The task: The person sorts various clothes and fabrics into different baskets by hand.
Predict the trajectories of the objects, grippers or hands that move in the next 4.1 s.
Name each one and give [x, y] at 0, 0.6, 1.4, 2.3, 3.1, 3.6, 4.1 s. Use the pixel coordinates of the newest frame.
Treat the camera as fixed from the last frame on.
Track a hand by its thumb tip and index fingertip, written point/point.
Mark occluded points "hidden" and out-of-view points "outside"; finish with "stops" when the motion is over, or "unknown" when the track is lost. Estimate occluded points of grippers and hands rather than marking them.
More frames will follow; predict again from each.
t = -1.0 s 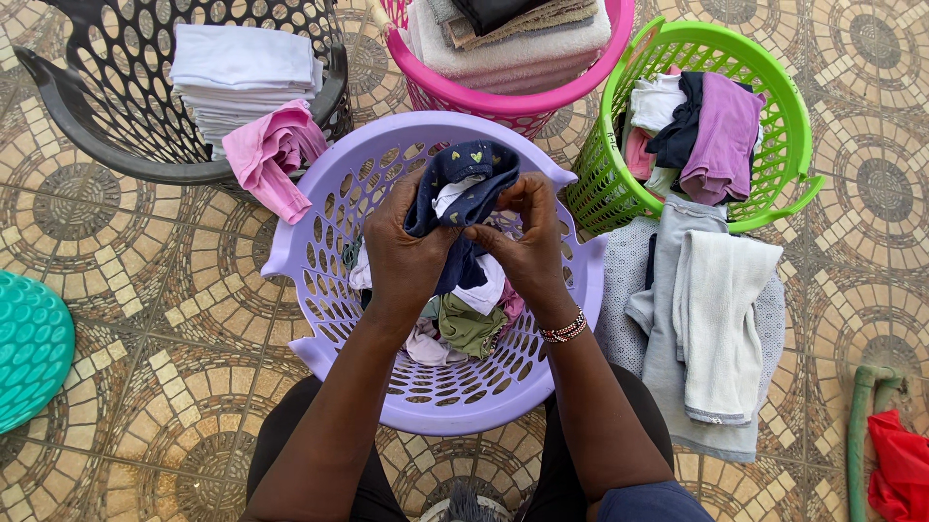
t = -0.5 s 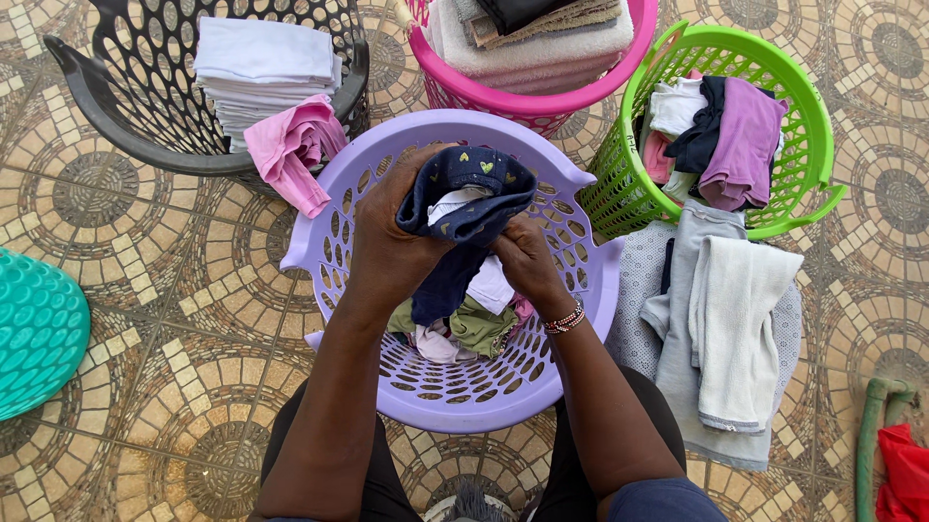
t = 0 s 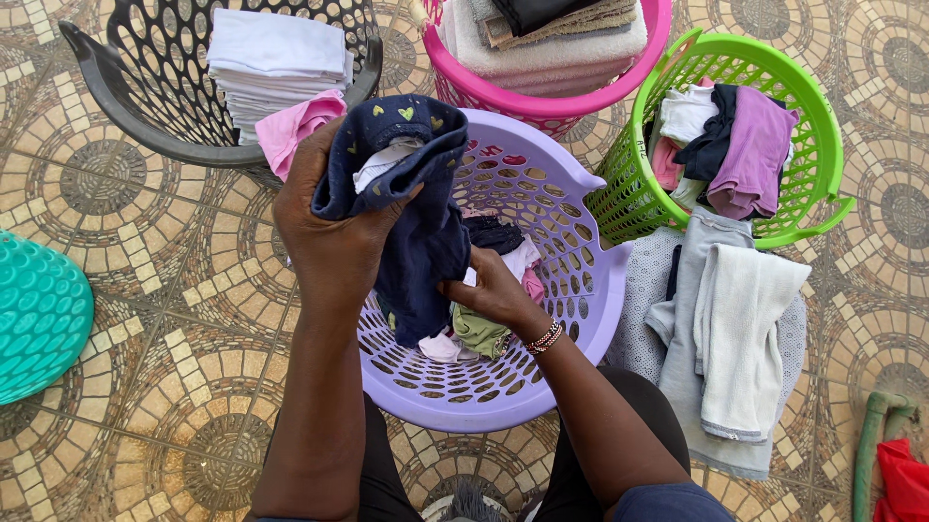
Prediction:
navy pants with heart-print waistband: [414, 225] [373, 222] [541, 271] [471, 239] [511, 190] [709, 238] [759, 338]
left hand: [416, 172]/[360, 127] [312, 148]/[227, 107] [503, 311]/[532, 204] [448, 177]/[444, 167] [490, 224]/[459, 188] [546, 282]/[550, 249] [524, 274]/[530, 261]
right hand: [437, 284]/[442, 273] [462, 258]/[442, 234] [554, 224]/[553, 216] [473, 247]/[477, 220] [534, 189]/[533, 176] [695, 279]/[733, 222] [756, 356]/[774, 355]

